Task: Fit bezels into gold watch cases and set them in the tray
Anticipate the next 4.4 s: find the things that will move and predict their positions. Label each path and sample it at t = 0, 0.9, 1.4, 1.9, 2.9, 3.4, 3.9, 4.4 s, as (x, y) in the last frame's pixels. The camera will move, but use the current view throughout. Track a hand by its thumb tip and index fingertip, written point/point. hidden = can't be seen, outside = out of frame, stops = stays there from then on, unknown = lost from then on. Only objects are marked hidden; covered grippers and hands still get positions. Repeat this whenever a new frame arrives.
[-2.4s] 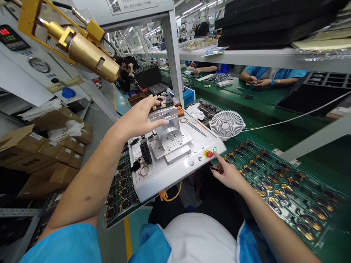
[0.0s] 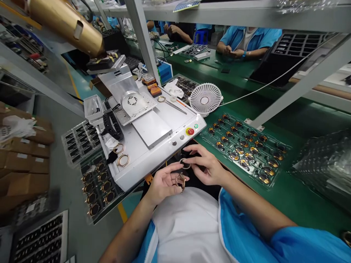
gold watch case: (179, 182) (168, 179) (171, 182) (178, 183) (170, 178) (170, 179) (169, 179) (167, 172)
round black bezel insert: (185, 163) (171, 160) (163, 158) (176, 160) (171, 176) (170, 178) (169, 178) (167, 171)
left hand: (181, 192)/(183, 165) (168, 184)/(170, 162) (177, 189)/(162, 162) (184, 195)/(174, 167) (172, 189)/(163, 169) (174, 191)/(163, 172) (173, 192)/(161, 173) (169, 179)/(162, 165)
right hand: (191, 164)/(182, 162) (172, 137)/(176, 139) (168, 150)/(172, 150) (173, 164)/(176, 162) (168, 181)/(178, 175) (169, 181)/(176, 173) (166, 179)/(174, 170) (160, 174)/(172, 172)

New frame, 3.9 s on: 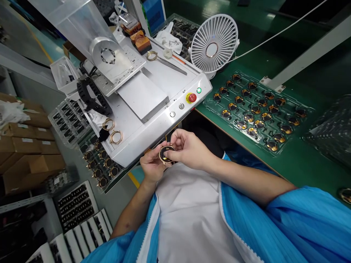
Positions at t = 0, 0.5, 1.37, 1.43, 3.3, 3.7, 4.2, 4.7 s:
gold watch case: (167, 154) (164, 147) (159, 144) (160, 144) (94, 151) hidden hidden hidden
gold watch case: hidden hidden hidden hidden hidden (68, 139) outside outside
round black bezel insert: (167, 153) (165, 146) (159, 144) (160, 144) hidden hidden hidden hidden
left hand: (172, 167)/(157, 149) (168, 154)/(159, 141) (169, 150)/(149, 133) (169, 150)/(149, 133) (99, 152)/(99, 147) (71, 147)/(57, 138) outside outside
right hand: (163, 156)/(173, 145) (156, 151)/(170, 147) (155, 143)/(167, 143) (157, 145)/(168, 146) (230, 125)/(236, 123) (80, 10)/outside outside (144, 41)/outside

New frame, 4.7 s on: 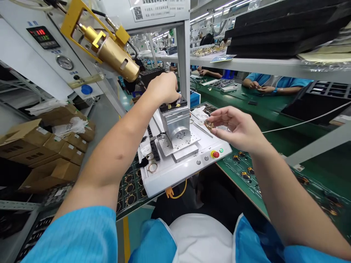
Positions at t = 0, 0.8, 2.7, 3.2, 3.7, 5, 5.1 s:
gold watch case: (209, 124) (231, 162) (193, 186) (203, 189) (198, 195) stops
round black bezel insert: hidden hidden hidden (219, 178) (203, 178) (196, 172) (198, 172)
left hand: (180, 95)/(174, 92) (180, 107)/(175, 104) (191, 186)/(192, 180) (203, 196)/(203, 182) (195, 203)/(197, 177) (202, 207)/(196, 182) (201, 209)/(198, 183)
right hand: (209, 132)/(212, 117) (228, 164)/(229, 160) (229, 153)/(232, 153) (219, 177)/(214, 171) (204, 178)/(202, 181) (194, 173)/(195, 173) (193, 176)/(195, 174)

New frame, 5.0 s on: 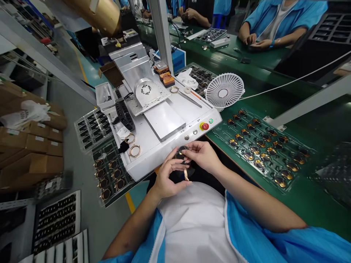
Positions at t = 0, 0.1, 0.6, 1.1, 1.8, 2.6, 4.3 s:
gold watch case: (186, 174) (187, 175) (183, 172) (178, 169) (179, 169) (174, 162) (178, 163)
round black bezel insert: (183, 150) (185, 150) (187, 155) (179, 168) (179, 169) (174, 162) (178, 163)
left hand: (191, 184)/(184, 161) (191, 184)/(186, 162) (186, 181)/(178, 157) (180, 179)/(172, 161) (181, 180)/(172, 162) (177, 170)/(168, 156) (183, 170)/(171, 153)
right hand: (180, 153)/(182, 151) (180, 156)/(182, 152) (184, 155)/(188, 155) (176, 170)/(185, 164) (176, 171)/(184, 163) (168, 165)/(178, 161) (174, 164)/(183, 165)

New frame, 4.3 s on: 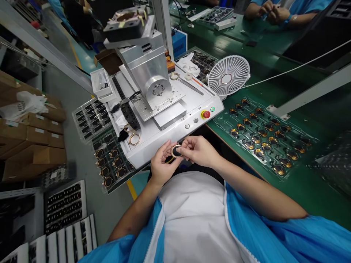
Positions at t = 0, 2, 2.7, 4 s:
gold watch case: (126, 16) (126, 16) (121, 19) (219, 125)
gold watch case: hidden (96, 155) (59, 89) (130, 15)
left hand: (183, 158)/(170, 140) (98, 158)/(97, 154) (70, 96)/(50, 73) (148, 61)/(137, 33)

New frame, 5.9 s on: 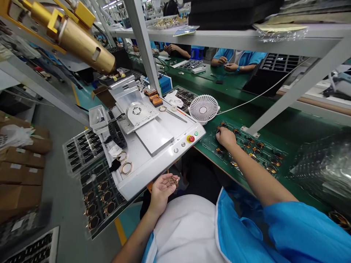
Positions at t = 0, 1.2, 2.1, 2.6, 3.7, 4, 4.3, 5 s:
gold watch case: (172, 181) (173, 188) (183, 190) (179, 187) (170, 184) (170, 185) (171, 185) (164, 179)
round black bezel insert: (218, 131) (171, 168) (175, 166) (176, 168) (170, 183) (169, 184) (170, 184) (161, 180)
left hand: (175, 186)/(172, 177) (171, 197)/(170, 170) (184, 200)/(178, 177) (179, 196)/(175, 175) (173, 194)/(164, 177) (172, 194)/(163, 177) (175, 194)/(165, 178) (166, 189)/(152, 167)
right hand: (213, 130)/(212, 132) (170, 136)/(174, 137) (171, 171)/(173, 168) (174, 170)/(174, 169) (167, 187)/(174, 176) (163, 187)/(173, 176) (164, 188)/(177, 185) (169, 133)/(177, 136)

